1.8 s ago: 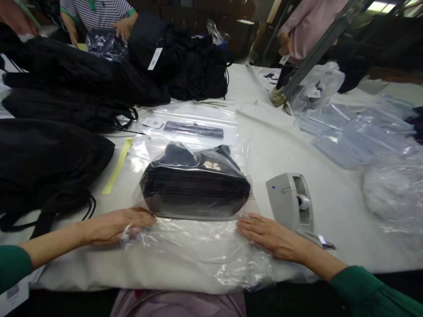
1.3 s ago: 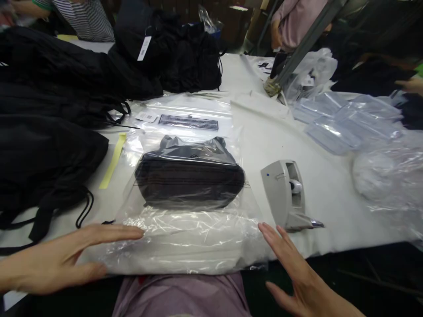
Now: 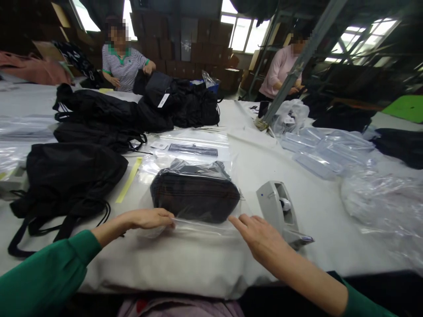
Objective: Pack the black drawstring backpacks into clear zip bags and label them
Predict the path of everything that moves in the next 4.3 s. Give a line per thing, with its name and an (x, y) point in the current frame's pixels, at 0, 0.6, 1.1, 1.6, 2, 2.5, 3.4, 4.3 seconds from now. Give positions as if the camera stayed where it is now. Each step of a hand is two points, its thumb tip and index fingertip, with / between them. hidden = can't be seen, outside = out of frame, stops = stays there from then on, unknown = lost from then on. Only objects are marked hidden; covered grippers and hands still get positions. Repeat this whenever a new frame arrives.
black backpack in clear zip bag: (195, 194) (195, 191) (195, 193) (194, 196) (194, 194) (194, 194) (185, 195) (183, 195)
left hand: (174, 221)/(174, 231) (157, 246)/(178, 210) (148, 204)/(150, 207) (156, 183)/(153, 187) (169, 199)/(169, 191) (196, 185)/(193, 181) (193, 187)/(191, 184) (193, 186)/(190, 185)
right hand: (255, 233)/(231, 220) (244, 201)/(241, 204) (246, 199)/(244, 203) (242, 192)/(240, 195) (238, 192)/(239, 195) (239, 191)/(242, 191) (310, 232)/(302, 239) (314, 258)/(308, 265)

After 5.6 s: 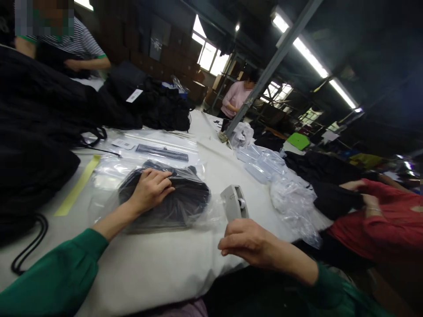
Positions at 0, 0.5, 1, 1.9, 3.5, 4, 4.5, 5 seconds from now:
left hand: (171, 186)/(168, 186) (172, 184)/(169, 184) (172, 183)/(169, 182) (167, 187)/(167, 176) unknown
right hand: (223, 248)/(216, 249) (194, 190)/(197, 193) (194, 187)/(191, 177) (173, 188)/(169, 167) (262, 225)/(258, 226) (256, 239)/(253, 246) (241, 227)/(238, 233) (150, 180)/(154, 182)

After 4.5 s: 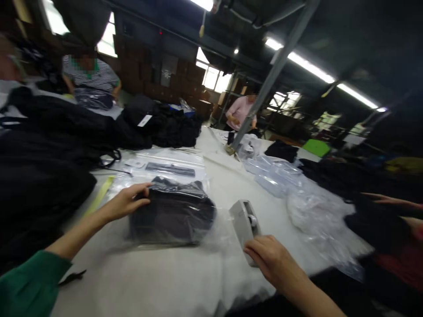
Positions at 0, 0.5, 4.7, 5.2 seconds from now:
black backpack in clear zip bag: hidden (157, 212) (169, 216) (169, 216)
yellow label strip: (100, 195) (100, 195) (100, 195) (114, 182)
right hand: (245, 249)/(243, 256) (152, 199)/(155, 201) unknown

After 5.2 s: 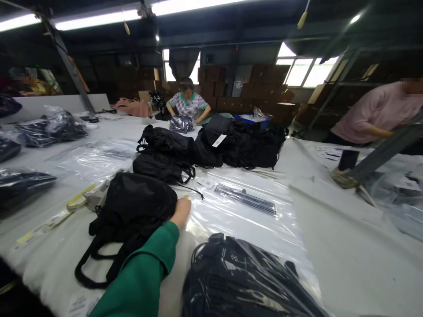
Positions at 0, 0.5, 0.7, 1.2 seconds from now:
yellow label strip: (182, 215) (207, 207) (219, 232) (240, 275)
left hand: (197, 202)/(193, 197) (207, 194)/(208, 192) (223, 211)/(218, 191) (233, 266)/(227, 207)

